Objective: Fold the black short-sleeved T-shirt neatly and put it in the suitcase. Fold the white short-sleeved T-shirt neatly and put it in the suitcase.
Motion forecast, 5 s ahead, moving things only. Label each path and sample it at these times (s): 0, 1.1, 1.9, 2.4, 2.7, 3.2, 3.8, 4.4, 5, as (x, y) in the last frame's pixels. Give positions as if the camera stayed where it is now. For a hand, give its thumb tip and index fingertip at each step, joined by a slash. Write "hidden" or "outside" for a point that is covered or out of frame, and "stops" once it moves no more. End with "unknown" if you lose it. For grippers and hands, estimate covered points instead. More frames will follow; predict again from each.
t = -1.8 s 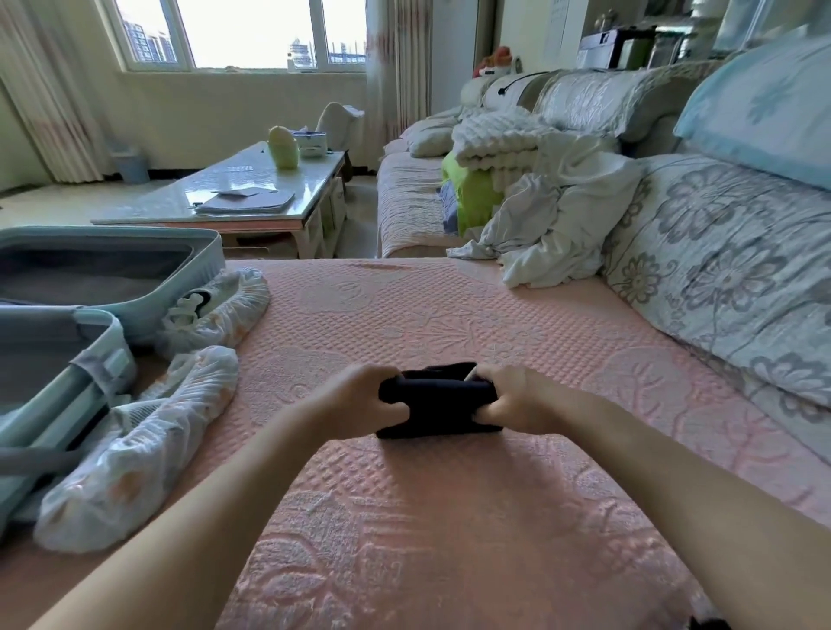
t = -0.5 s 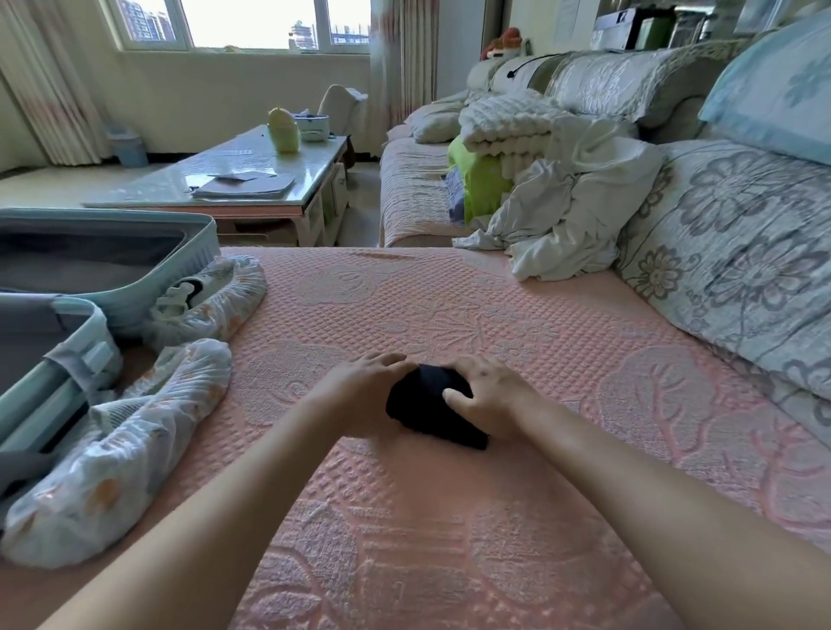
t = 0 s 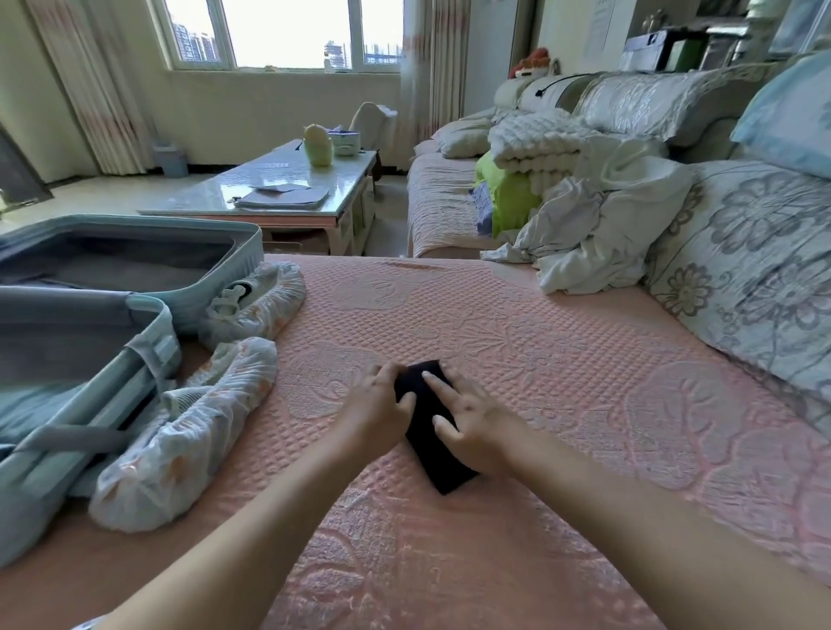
black T-shirt: (432, 429) (409, 411) (414, 446) (118, 337) outside (93, 358) (106, 359) (118, 361) (93, 352)
left hand: (409, 391)/(405, 365) (385, 439)/(405, 352) (387, 473)/(398, 426) (48, 353)/(79, 313) outside (11, 339)/(16, 310) (50, 349)/(60, 330) (82, 350)/(88, 330) (213, 236)/(222, 227)
right hand: (432, 418)/(427, 368) (431, 413)/(418, 377) (427, 475)/(410, 421) (120, 336)/(98, 300) outside (80, 328)/(70, 314) (95, 348)/(109, 338) (76, 360)/(105, 340) (259, 254)/(259, 263)

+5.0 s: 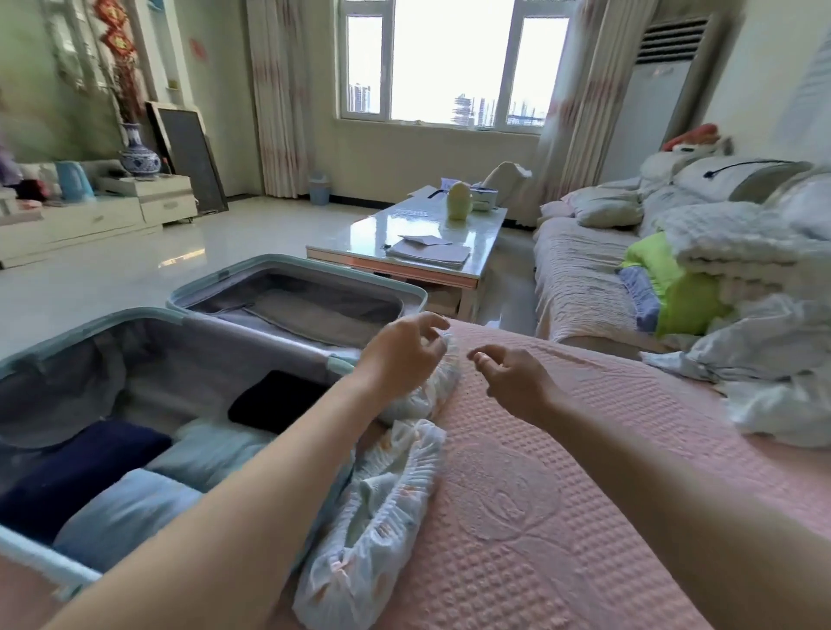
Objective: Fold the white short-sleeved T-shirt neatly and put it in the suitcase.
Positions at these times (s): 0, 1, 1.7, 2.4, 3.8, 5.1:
white T-shirt with black logo: (786, 405) outside outside outside (766, 602) (640, 526)
left hand: (447, 337)/(451, 325) (769, 422)/(773, 412) (753, 452)/(770, 467) (750, 629)/(770, 600) (563, 403)/(556, 396) (536, 424)/(545, 373)
right hand: (474, 354)/(465, 357) (826, 442)/(802, 400) (824, 500)/outside outside outside/(757, 609) (653, 450)/(627, 402)

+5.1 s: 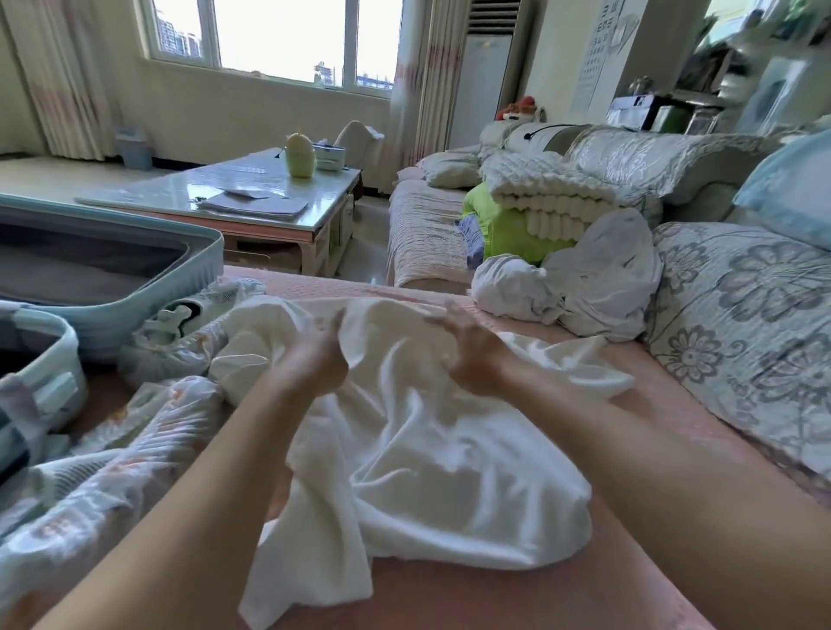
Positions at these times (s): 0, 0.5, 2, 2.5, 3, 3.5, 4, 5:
white T-shirt with black logo: (415, 435) (434, 421) (479, 476) (562, 539) (620, 480) (676, 483) (729, 555) (756, 503)
left hand: (331, 357)/(341, 301) outside/(387, 505) (304, 489)/(318, 479) (505, 488)/(512, 360) (662, 430)/(682, 377) (574, 509)/(586, 485) (764, 605)/(761, 525) (707, 534)/(708, 504)
right hand: (448, 361)/(425, 319) (504, 518)/(498, 520) (412, 515)/(404, 421) (550, 474)/(563, 467) (803, 471)/(802, 429) (680, 526)/(611, 481) outside (757, 606)/(730, 493)

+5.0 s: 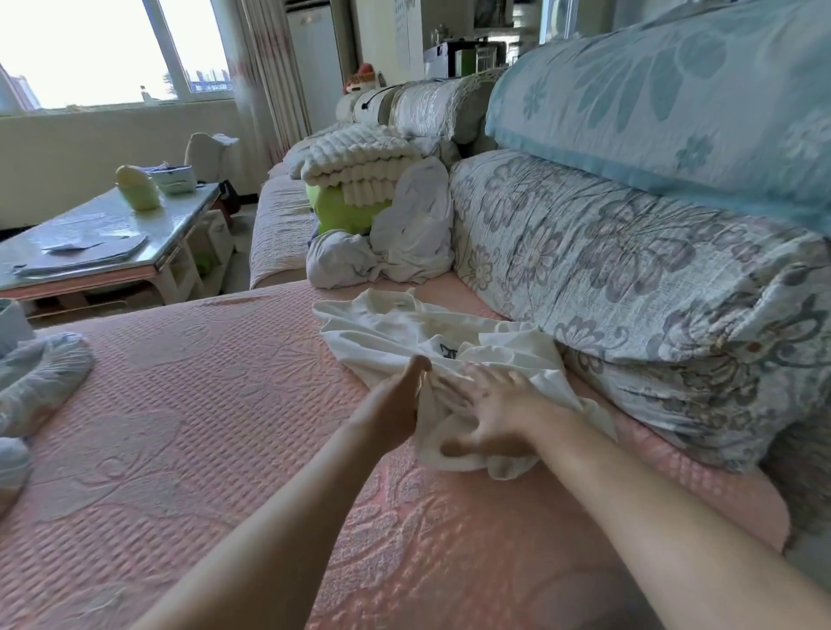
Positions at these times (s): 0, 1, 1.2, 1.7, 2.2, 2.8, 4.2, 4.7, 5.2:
white T-shirt with black logo: (454, 370) (402, 459) (403, 448) (397, 437) (456, 473) (446, 485) (331, 461) (324, 430) (310, 410)
left hand: (432, 404)/(431, 383) (278, 376)/(318, 362) (274, 387)/(292, 343) (328, 338)/(327, 331) (404, 385)/(415, 372) (403, 390)/(423, 323) (256, 387)/(253, 363) (212, 349)/(216, 349) (239, 344)/(229, 319)
right hand: (444, 440)/(443, 370) (384, 363)/(368, 360) (346, 365)/(347, 338) (369, 343)/(378, 346) (455, 378)/(456, 365) (436, 367)/(420, 359) (392, 345)/(366, 333) (358, 317)/(361, 323) (305, 325)/(317, 299)

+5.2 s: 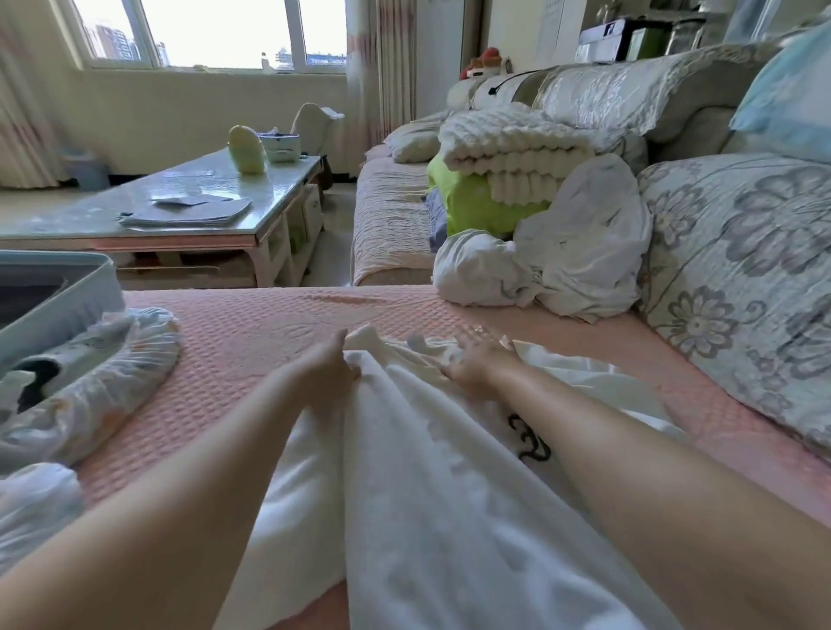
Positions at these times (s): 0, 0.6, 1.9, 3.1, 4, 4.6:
white T-shirt with black logo: (435, 481) (435, 511) outside outside outside (508, 539)
left hand: (356, 367)/(345, 329) outside/(302, 542) outside outside outside (556, 401)/(566, 375)
right hand: (445, 358)/(459, 322) (293, 546)/(314, 510) outside outside outside (640, 402)/(610, 382)

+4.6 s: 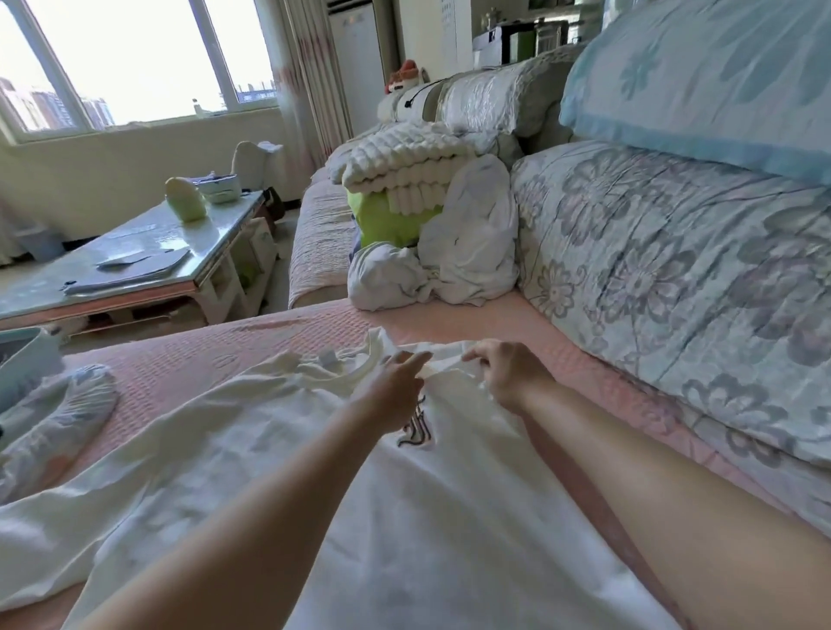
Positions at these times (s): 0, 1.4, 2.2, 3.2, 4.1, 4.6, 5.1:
white T-shirt with black logo: (390, 494) (412, 460) (363, 470) outside outside (266, 588) (249, 541)
left hand: (418, 377)/(430, 355) (454, 353)/(452, 335) (351, 364)/(354, 349) outside/(480, 556) (424, 567)/(430, 532) outside/(374, 586) (322, 551)/(361, 508)
right hand: (483, 365)/(464, 353) (499, 369)/(497, 374) (379, 365)/(386, 336) (594, 629)/(575, 540) (509, 525)/(492, 465) outside/(379, 539) (443, 562)/(424, 479)

